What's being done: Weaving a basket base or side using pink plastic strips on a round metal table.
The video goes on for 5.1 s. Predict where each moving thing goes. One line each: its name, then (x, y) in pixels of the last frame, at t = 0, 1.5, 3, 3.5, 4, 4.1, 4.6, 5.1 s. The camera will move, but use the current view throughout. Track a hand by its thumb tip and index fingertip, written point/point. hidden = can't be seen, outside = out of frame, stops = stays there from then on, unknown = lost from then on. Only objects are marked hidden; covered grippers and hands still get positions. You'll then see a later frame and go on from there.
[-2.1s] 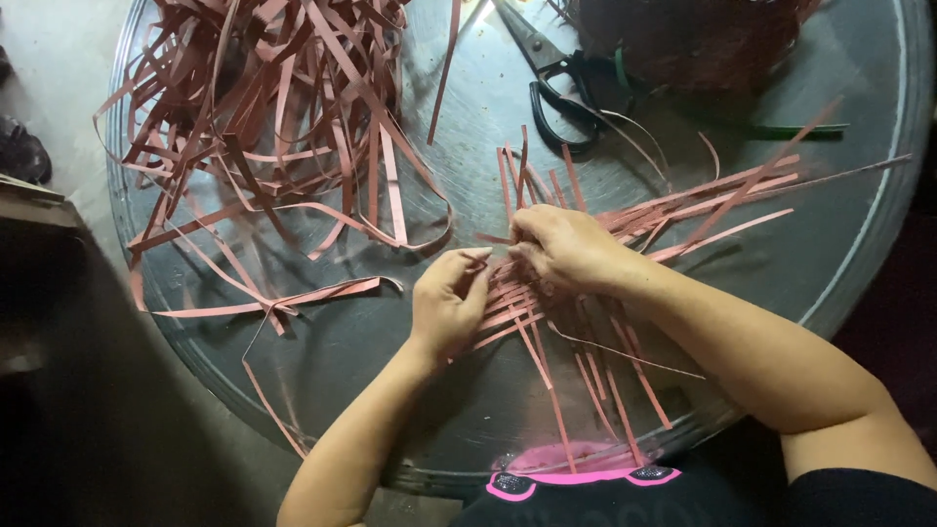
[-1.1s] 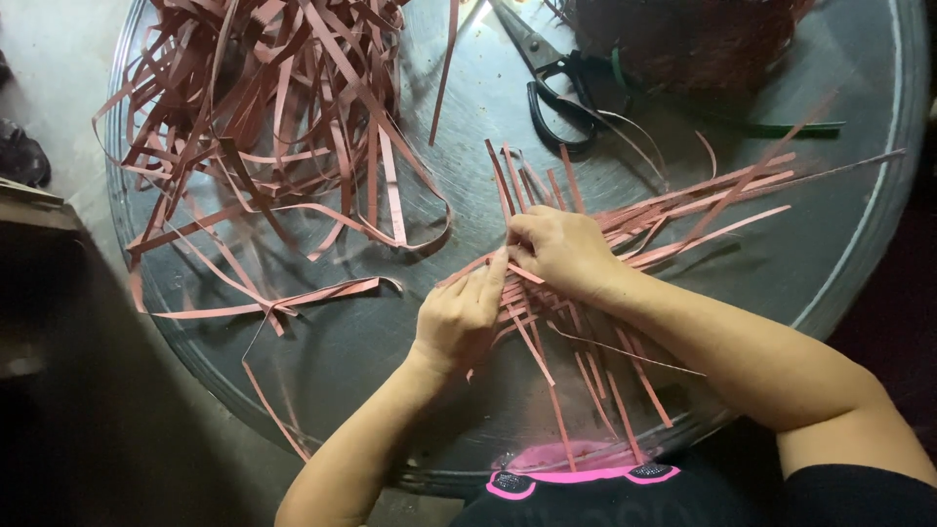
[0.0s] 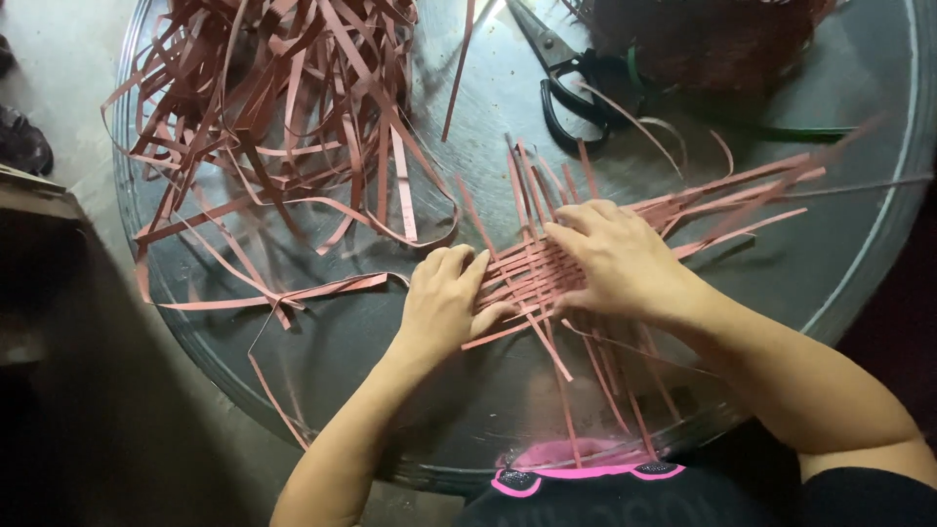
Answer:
pink woven strip mat: (545, 269) (551, 269) (562, 256) stops
left hand: (510, 303)/(486, 255) (542, 359)/(506, 334) (543, 255)/(525, 210) (542, 256)/(528, 212) (544, 255)/(534, 241) (545, 255)/(535, 241) (547, 258)/(537, 242) (551, 260)/(539, 243)
right hand: (561, 310)/(548, 229) (540, 306)/(561, 234) (557, 265)/(554, 203) (559, 248)/(552, 205) (555, 249)/(567, 211) (554, 248)/(570, 211) (555, 249)/(573, 216) (554, 245)/(575, 219)

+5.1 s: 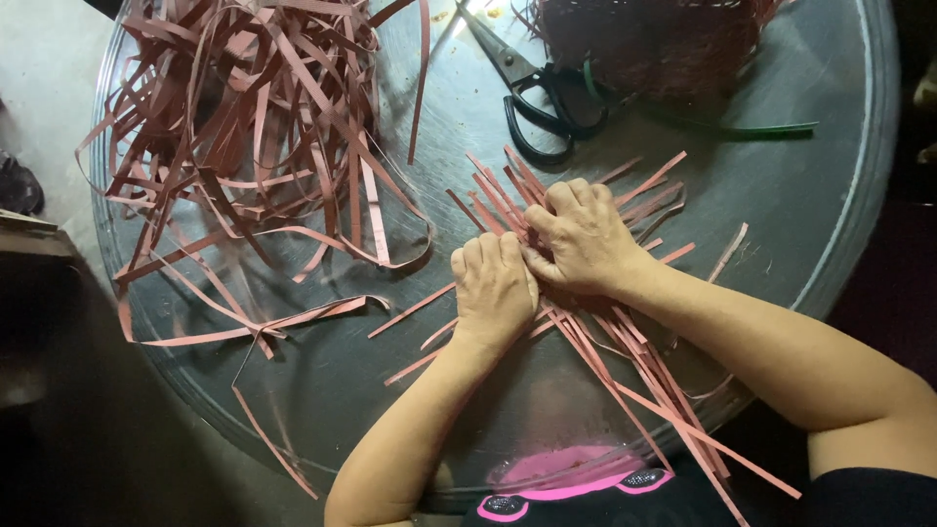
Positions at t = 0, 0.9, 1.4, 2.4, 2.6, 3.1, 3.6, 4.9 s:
pink woven strip mat: (536, 263) (534, 252) (535, 264) (557, 278) (541, 276) (495, 240) (538, 198) (497, 245)
left hand: (524, 269)/(510, 253) (487, 271)/(479, 270) (488, 327)/(483, 305) (504, 276)/(479, 260) (483, 276)/(462, 262) (450, 267)/(418, 245) (398, 334)/(349, 240) (477, 260)/(451, 236)
right hand: (525, 254)/(544, 227) (612, 220)/(618, 198) (667, 320)/(598, 270) (675, 329)/(662, 301) (644, 316)/(643, 268) (532, 224)/(539, 218) (576, 200)/(572, 186) (517, 247)/(515, 218)

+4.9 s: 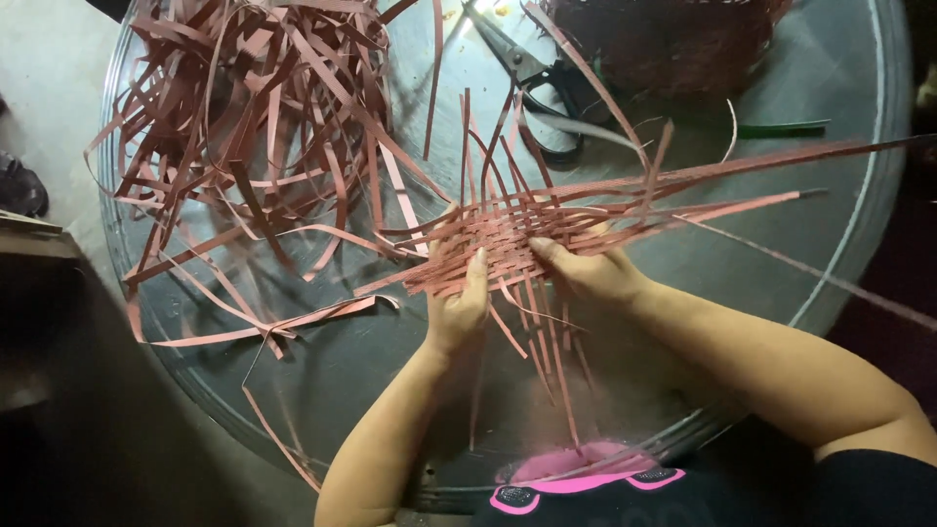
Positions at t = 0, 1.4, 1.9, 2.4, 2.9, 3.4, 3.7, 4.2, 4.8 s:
pink woven strip mat: (507, 243) (411, 238) (469, 233) (484, 231) (477, 232) (497, 238) (483, 230) (456, 241) (456, 241)
thin green tie loop: hidden hidden hidden hidden hidden (492, 190) (494, 191) (499, 192) (533, 172)
left hand: (486, 258)/(460, 234) (385, 281)/(363, 258) (413, 272)/(407, 261) (446, 250)/(428, 238) (446, 264)/(424, 252) (475, 258)/(462, 243) (438, 237)/(432, 227) (397, 239)/(375, 219) (394, 242)/(367, 223)
right hand: (527, 245)/(524, 215) (635, 127)/(644, 102) (530, 254)/(528, 257) (576, 285)/(559, 281) (511, 217)/(505, 167) (531, 199)/(556, 163) (549, 187)/(560, 187) (556, 192)/(554, 186) (557, 168)/(554, 152)

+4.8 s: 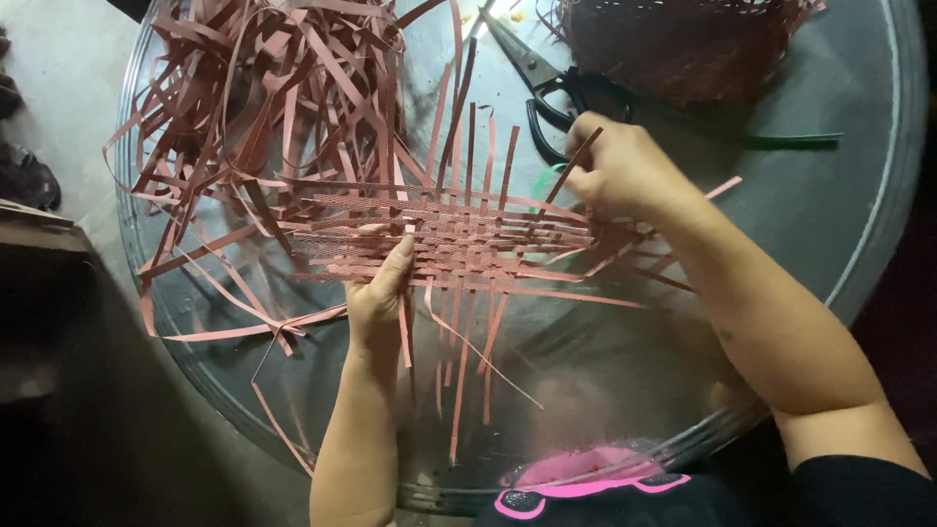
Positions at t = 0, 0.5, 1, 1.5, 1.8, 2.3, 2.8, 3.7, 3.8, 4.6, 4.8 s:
pink woven strip mat: (468, 246) (489, 245) (499, 247) (508, 254) (503, 251) (513, 254) (517, 256) (511, 259) (513, 257) (517, 263) (514, 265)
thin green tie loop: (548, 179) (554, 165) (543, 157) (510, 214) hidden hidden hidden hidden hidden hidden hidden
left hand: (407, 245)/(381, 225) (430, 261)/(412, 243) (447, 262)/(435, 239) (469, 265)/(449, 241) (464, 250)/(447, 230) (478, 257)/(463, 238) (500, 274)/(485, 256) (500, 267)/(488, 259) (499, 270)/(488, 262) (493, 270)/(489, 266) (502, 269)/(502, 260)
right hand: (572, 175)/(568, 160) (582, 191)/(566, 190) (571, 199)/(562, 200) (550, 233)/(539, 230) (562, 222)/(530, 207) (569, 270)/(537, 225) (545, 266)/(537, 243) (527, 336)/(511, 262) (519, 344)/(508, 262) (508, 327)/(502, 264) (508, 327)/(503, 267)

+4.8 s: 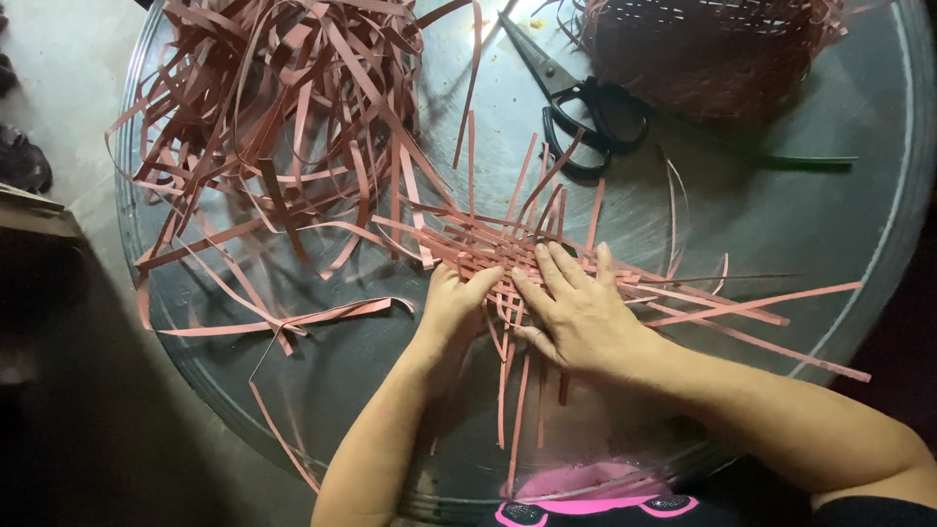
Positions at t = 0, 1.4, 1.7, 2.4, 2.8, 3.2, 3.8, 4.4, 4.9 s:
pink woven strip mat: (527, 271) (534, 275) (537, 277) (540, 283) (541, 286) (549, 290) stops
left hand: (516, 275)/(514, 265) (511, 283)/(504, 284) (517, 280)/(512, 270) (521, 270)/(518, 273) (513, 265)/(505, 275) (510, 267)/(504, 277) (509, 270)/(508, 274) stops
right hand: (518, 334)/(515, 273) (531, 338)/(524, 285) (532, 339)/(526, 286) (534, 346)/(525, 288) (541, 346)/(526, 290) (575, 272)/(567, 251) (572, 259)/(562, 246) (559, 263)/(554, 252) (548, 269)/(543, 243)

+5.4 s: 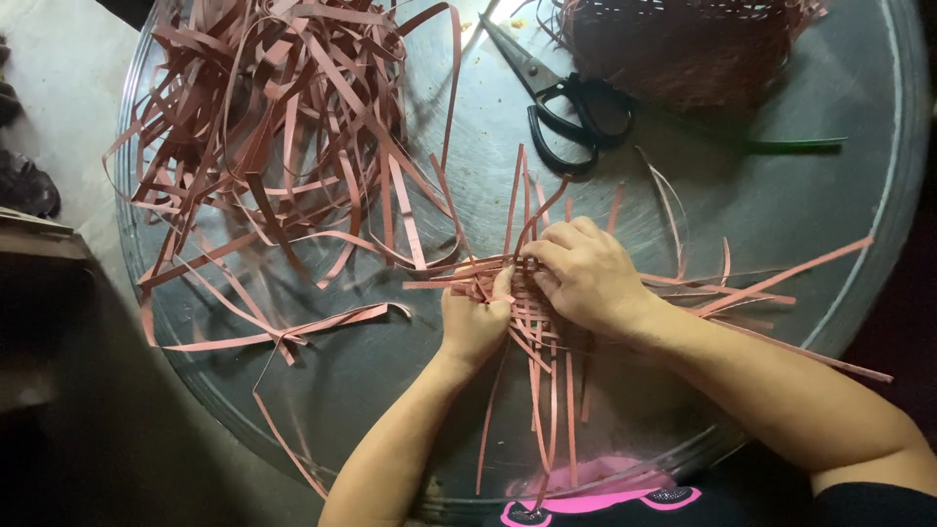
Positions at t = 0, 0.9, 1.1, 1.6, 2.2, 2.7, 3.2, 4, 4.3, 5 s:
right hand: (536, 274)/(528, 251) (555, 261)/(579, 172) (553, 283)/(570, 256) (545, 295)/(555, 281) (559, 275)/(548, 272) (571, 274)/(548, 269) (571, 271)/(559, 265) (567, 271)/(559, 271) (563, 281)/(563, 274) (559, 283)/(554, 268)

